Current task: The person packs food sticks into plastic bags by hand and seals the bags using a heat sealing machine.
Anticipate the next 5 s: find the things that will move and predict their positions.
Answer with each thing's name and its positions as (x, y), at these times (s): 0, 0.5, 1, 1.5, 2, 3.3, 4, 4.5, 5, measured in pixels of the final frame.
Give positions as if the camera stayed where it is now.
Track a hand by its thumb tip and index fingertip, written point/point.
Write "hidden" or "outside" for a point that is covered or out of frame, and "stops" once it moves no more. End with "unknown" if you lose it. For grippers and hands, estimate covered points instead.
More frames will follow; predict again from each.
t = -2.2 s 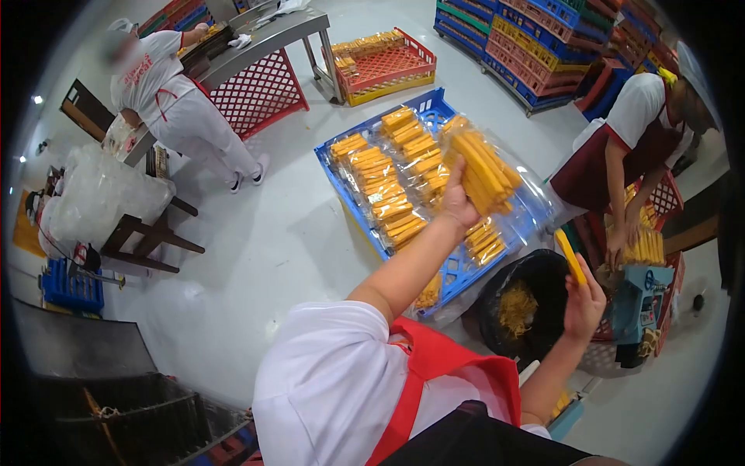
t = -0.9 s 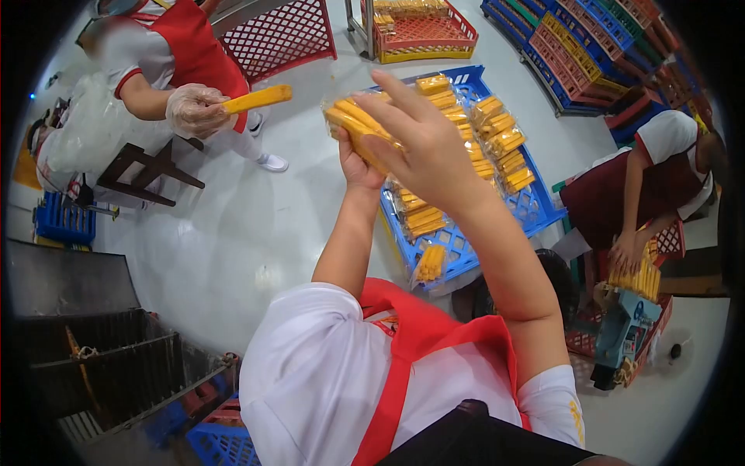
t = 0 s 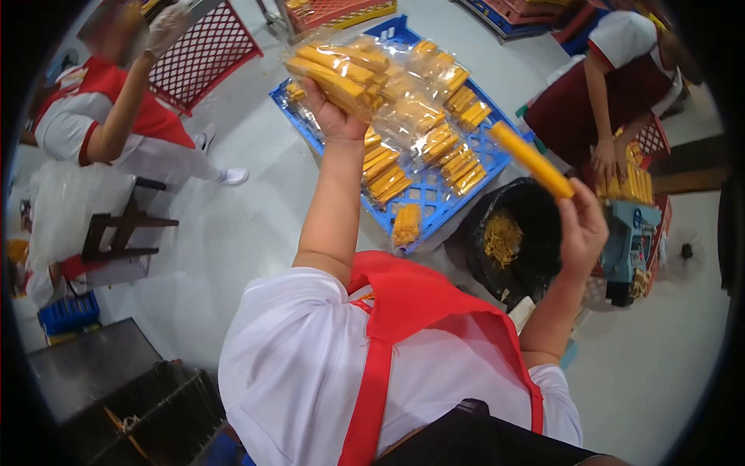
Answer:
clear plastic bag of yellow food sticks: (338, 77) (489, 119) (517, 128) (600, 218) (577, 184) (565, 160) (571, 221) (540, 240) (541, 240)
yellow food stick: (532, 161) (555, 146) hidden hidden hidden hidden hidden hidden hidden
left hand: (302, 81)/(326, 54) (476, 104)/(508, 95) (494, 106)/(528, 107) (552, 197)/(540, 122) (586, 229)/(579, 126) (581, 178)/(577, 119) (563, 294)/(590, 166) (556, 214)/(582, 245) (546, 214)/(564, 240)
right hand: (563, 201)/(571, 179) (540, 203)/(560, 192) (570, 213)/(574, 192) (643, 192)/(638, 190) (666, 260)/(670, 239) (604, 261)/(597, 223) (604, 275)/(604, 233) (579, 206)/(563, 194) (566, 232)/(554, 217)

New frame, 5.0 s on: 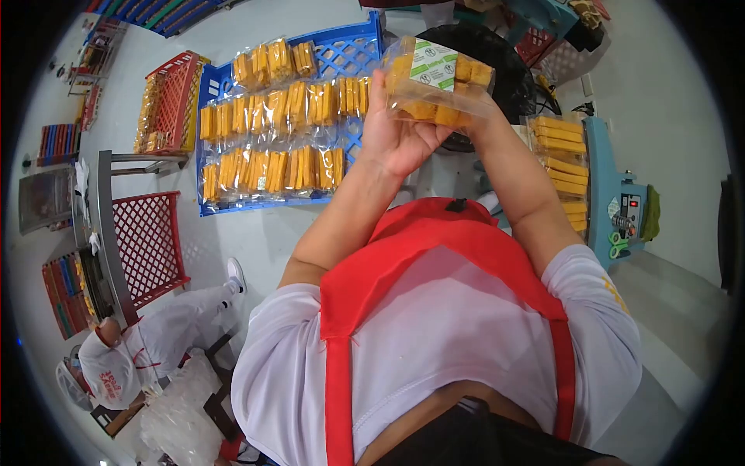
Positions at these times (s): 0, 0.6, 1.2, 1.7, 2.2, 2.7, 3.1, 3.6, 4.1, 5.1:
clear plastic bag of yellow food sticks: (438, 82) (345, 125) (370, 138) stops
clear plastic bag of yellow food sticks: (303, 169) (303, 169) (303, 169) (303, 169) (305, 168) (285, 139) (332, 43) (379, 7) (335, 17) (406, 52)
left hand: (383, 71)/(434, 63) (307, 111)/(337, 111) (361, 143)/(367, 143) (313, 173)/(288, 163) (313, 173)/(293, 173) (291, 144)/(263, 137) (336, 59)/(266, 21) (371, 18)/outside (280, 29)/outside (414, 91)/(334, 15)
right hand: (435, 53)/(416, 55) (327, 100)/(326, 103) (387, 155)/(388, 155) (378, 159)/(376, 154) (379, 166)/(370, 148) (346, 114)/(348, 117) (382, 38)/(346, 49) (445, 25)/(406, 17) (460, 30)/(405, 22) (462, 39)/(403, 22)

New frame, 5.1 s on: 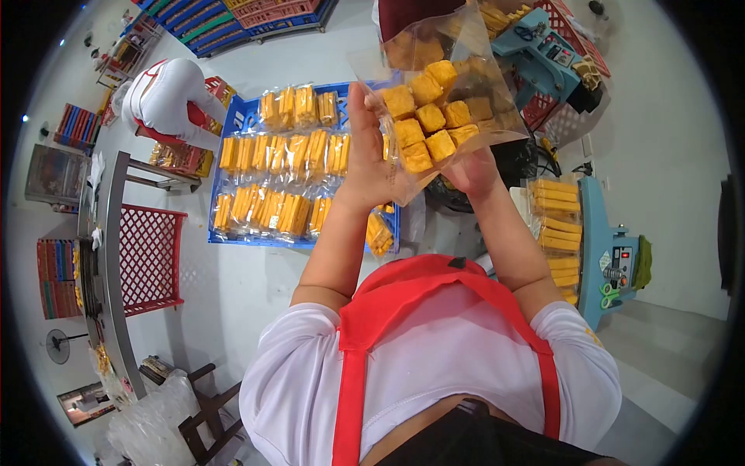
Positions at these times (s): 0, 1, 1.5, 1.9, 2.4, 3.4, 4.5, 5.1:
clear plastic bag of yellow food sticks: (428, 119) (412, 118) (395, 141) (405, 193) (359, 192) (319, 220) (268, 195) (256, 186)
left hand: (432, 155)/(380, 83) (379, 129)/(381, 87) (379, 145)/(392, 110) (383, 173)/(417, 159) (342, 175)/(372, 160) (298, 200)/(329, 175) (257, 189)/(260, 170) (251, 193)/(264, 161)
right hand: (475, 113)/(429, 93) (467, 122)/(431, 100) (436, 142)/(434, 96) (434, 130)/(428, 86) (363, 150)/(343, 142) (326, 176)/(304, 161) (299, 192)/(285, 154) (298, 161)/(284, 126)

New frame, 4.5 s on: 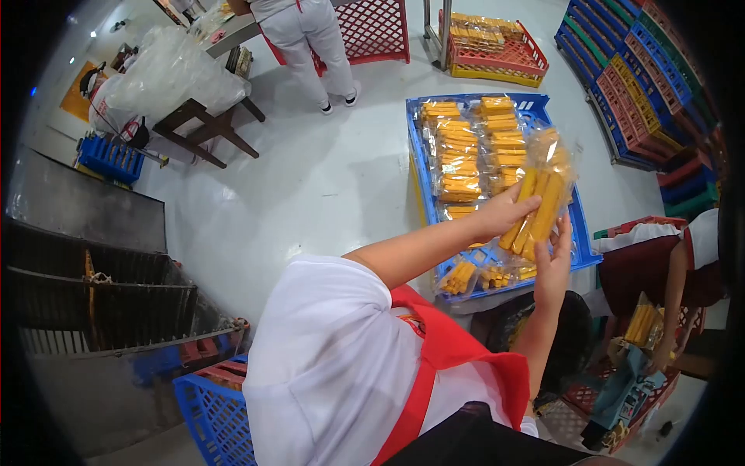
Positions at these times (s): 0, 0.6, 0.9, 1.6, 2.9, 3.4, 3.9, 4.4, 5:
clear plastic bag of yellow food sticks: (536, 211) (548, 206) (558, 208) (584, 224) (578, 250) (581, 274) (580, 285) (575, 295) (573, 300)
left hand: (537, 196)/(545, 189) (539, 196)/(558, 196) (543, 182)/(566, 187) (582, 233)/(590, 183) (577, 267)/(581, 192) (577, 287)/(603, 218) (571, 297)/(607, 235) (569, 298)/(610, 248) (564, 310)/(608, 264)
right hand: (538, 239)/(563, 215) (573, 243)/(593, 219) (569, 246)/(546, 228) (594, 266)/(581, 239) (582, 287)/(580, 263) (584, 298)/(572, 271) (573, 303)/(559, 278) (576, 301)/(556, 271) (572, 308)/(558, 276)

